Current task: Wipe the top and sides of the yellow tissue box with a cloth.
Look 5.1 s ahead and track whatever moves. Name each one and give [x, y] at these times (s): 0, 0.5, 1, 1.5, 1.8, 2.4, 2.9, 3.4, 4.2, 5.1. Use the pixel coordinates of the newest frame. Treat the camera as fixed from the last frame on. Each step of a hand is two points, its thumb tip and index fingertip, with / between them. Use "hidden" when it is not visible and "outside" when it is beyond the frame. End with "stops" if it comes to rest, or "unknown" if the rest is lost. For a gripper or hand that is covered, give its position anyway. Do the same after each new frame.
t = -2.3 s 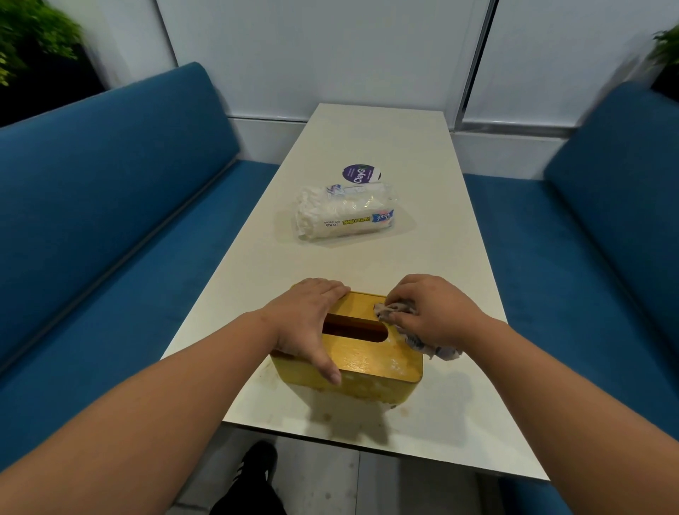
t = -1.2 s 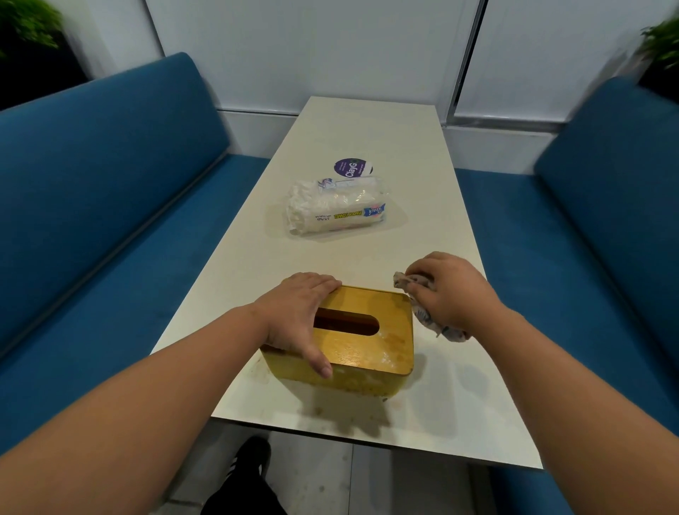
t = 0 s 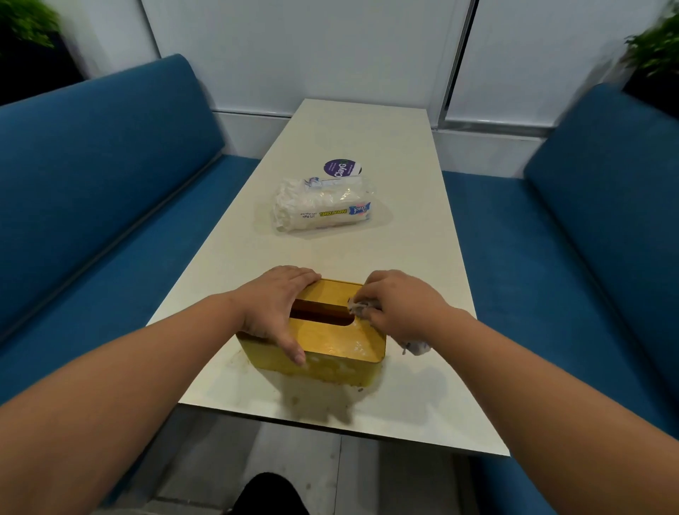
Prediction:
grey patterned cloth: [390, 327] [397, 343] [394, 347] [362, 351] [341, 331] [363, 343] [353, 334] [374, 349] [370, 333] [366, 323]
right hand: [354, 304]/[350, 298] [367, 307]/[363, 303] [370, 313]/[368, 304] [348, 329]/[346, 322] [333, 323]/[333, 313] [364, 334]/[361, 321] [352, 329]/[350, 316] [371, 317]/[370, 306] [367, 305]/[360, 295] [363, 297]/[359, 288]

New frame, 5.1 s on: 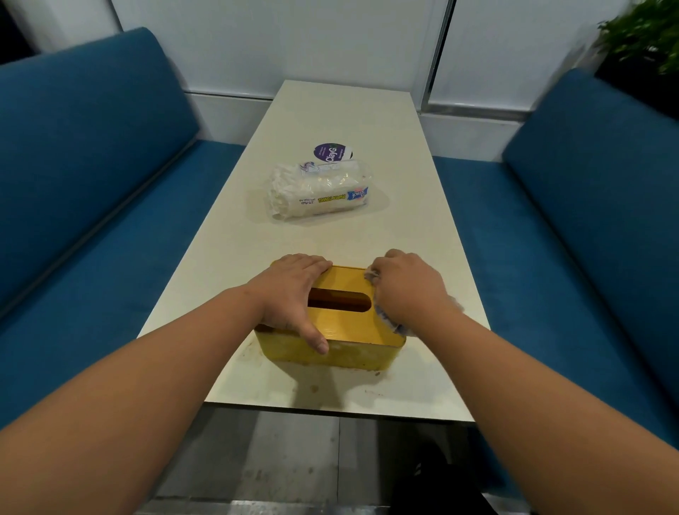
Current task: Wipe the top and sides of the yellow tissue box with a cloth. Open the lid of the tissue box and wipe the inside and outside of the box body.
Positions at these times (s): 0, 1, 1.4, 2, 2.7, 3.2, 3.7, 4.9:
grey patterned cloth: [382, 308] [239, 275] [259, 410] [267, 380] [267, 378] [256, 396] [293, 383] [283, 404]
slotted wooden tissue box lid: [337, 304] [337, 304] [323, 307] [316, 294] [445, 355] [427, 394] stops
yellow tissue box body: [330, 349] [326, 349] [326, 349] [332, 343] [329, 322] stops
left hand: [330, 346]/[335, 261] [238, 220]/[237, 219] [237, 350]/[251, 361] [258, 324]/[254, 323] [261, 323]/[260, 331] [232, 340]/[248, 347] [265, 338]/[267, 346] [241, 355]/[248, 355]
right hand: [378, 282]/[372, 273] [247, 209]/[217, 226] [297, 351]/[299, 298] [300, 324]/[305, 275] [407, 322]/[431, 334] [381, 257]/[402, 244] [298, 331]/[320, 258] [285, 331]/[314, 261]

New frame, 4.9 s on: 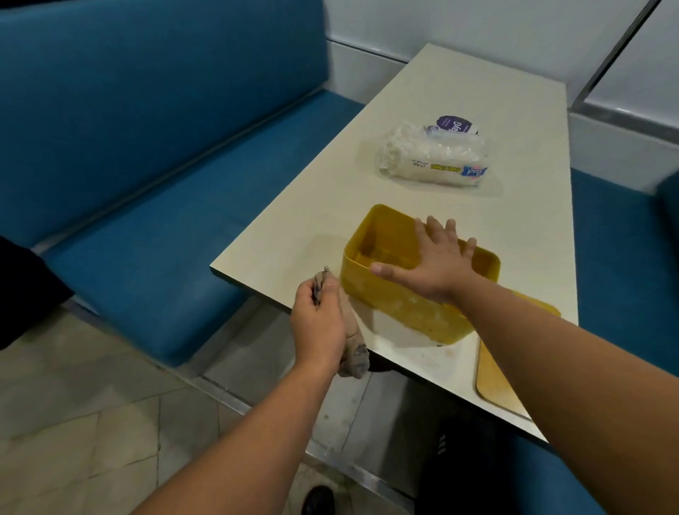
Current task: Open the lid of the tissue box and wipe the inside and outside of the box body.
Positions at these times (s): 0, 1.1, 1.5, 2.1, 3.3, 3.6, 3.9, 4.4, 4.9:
grey patterned cloth: [349, 329] [358, 315] [357, 330] [372, 329] [427, 344] [427, 346] [440, 347] [389, 334] [406, 347]
left hand: [328, 271]/[331, 276] [335, 263]/[340, 267] [335, 281]/[339, 287] [352, 277]/[358, 287] [415, 300]/[418, 295] [415, 302]/[417, 295] [438, 305]/[441, 303] [371, 287]/[375, 286] [401, 304]/[402, 305]

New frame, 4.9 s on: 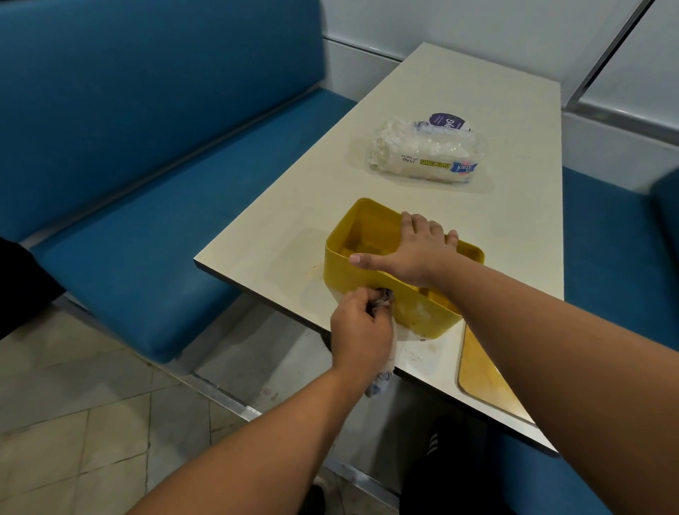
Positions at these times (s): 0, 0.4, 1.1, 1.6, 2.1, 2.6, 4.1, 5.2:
grey patterned cloth: [387, 340] [393, 315] [382, 347] [358, 338] [352, 336] [345, 329] [348, 313] [377, 356]
left hand: [383, 297]/[384, 298] [387, 293]/[391, 292] [372, 300]/[379, 302] [339, 288]/[342, 291] [330, 284]/[338, 290] [320, 273]/[326, 275] [327, 258]/[329, 262] [364, 307]/[367, 317]
right hand: [355, 258]/[406, 210] [354, 257]/[406, 210] [355, 258]/[406, 212] [355, 256]/[408, 210] [356, 256]/[407, 210] [356, 257]/[406, 210] [356, 256]/[405, 210] [391, 275]/[422, 220]

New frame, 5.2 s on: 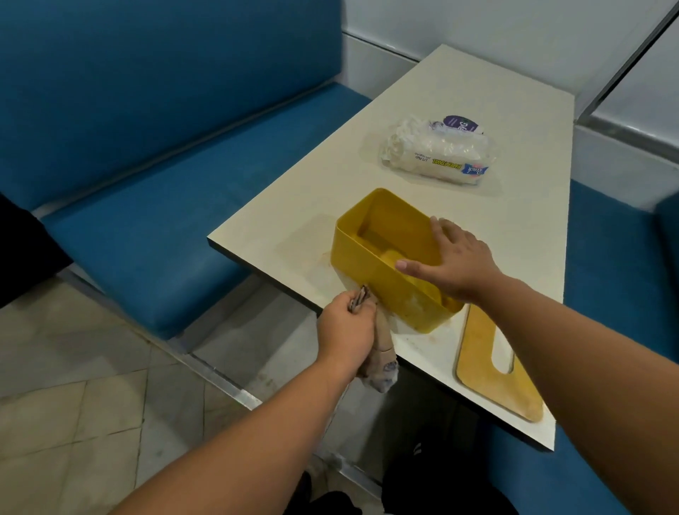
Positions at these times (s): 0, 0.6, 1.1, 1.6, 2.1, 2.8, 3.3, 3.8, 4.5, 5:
grey patterned cloth: [380, 342] [429, 335] [449, 345] [428, 378] [395, 345] [431, 371] [445, 369] [441, 373] [422, 346] [379, 322]
left hand: [371, 294]/[373, 304] [412, 284]/[410, 288] [441, 302]/[437, 308] [422, 327]/[420, 331] [375, 299]/[377, 300] [407, 322]/[414, 323] [433, 320]/[431, 325] [430, 318]/[431, 321] [394, 301]/[394, 295] [351, 286]/[347, 282]

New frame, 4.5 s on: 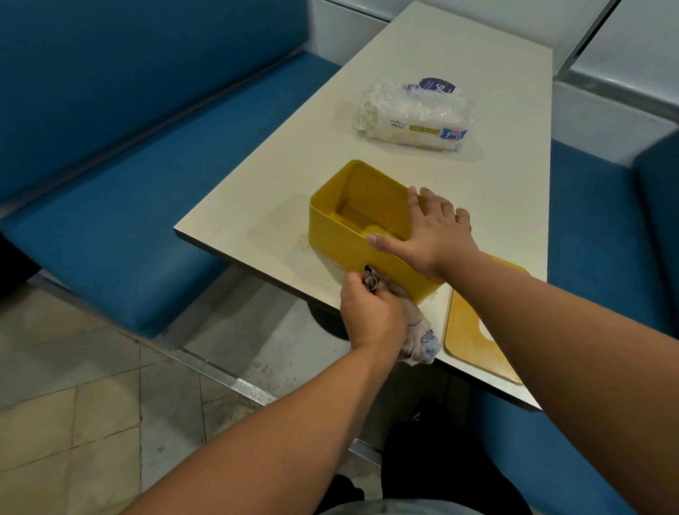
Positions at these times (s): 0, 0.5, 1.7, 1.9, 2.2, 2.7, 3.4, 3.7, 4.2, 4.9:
grey patterned cloth: [408, 322] [363, 301] [341, 244] [340, 256] [292, 233] [291, 228] [347, 316] [319, 305] [341, 294] [305, 285]
yellow tissue box body: [377, 230] [377, 233] [381, 230] [380, 232] [379, 233] [386, 233] [388, 232] [395, 228] stops
left hand: [377, 278]/[376, 272] [331, 267]/[326, 263] [314, 224]/[306, 209] [312, 231]/[306, 216] [274, 177]/[277, 181] [321, 185]/[324, 180] [338, 268]/[342, 253] [312, 251]/[319, 259] [333, 239]/[332, 254] [276, 235]/[284, 234]
right hand: [371, 236]/[413, 185] [371, 237]/[412, 185] [373, 238]/[412, 186] [372, 237]/[411, 186] [373, 230]/[411, 183] [457, 248]/[463, 270] [427, 194]/[449, 179] [347, 230]/[367, 257] [342, 230]/[354, 259] [339, 230]/[354, 257]

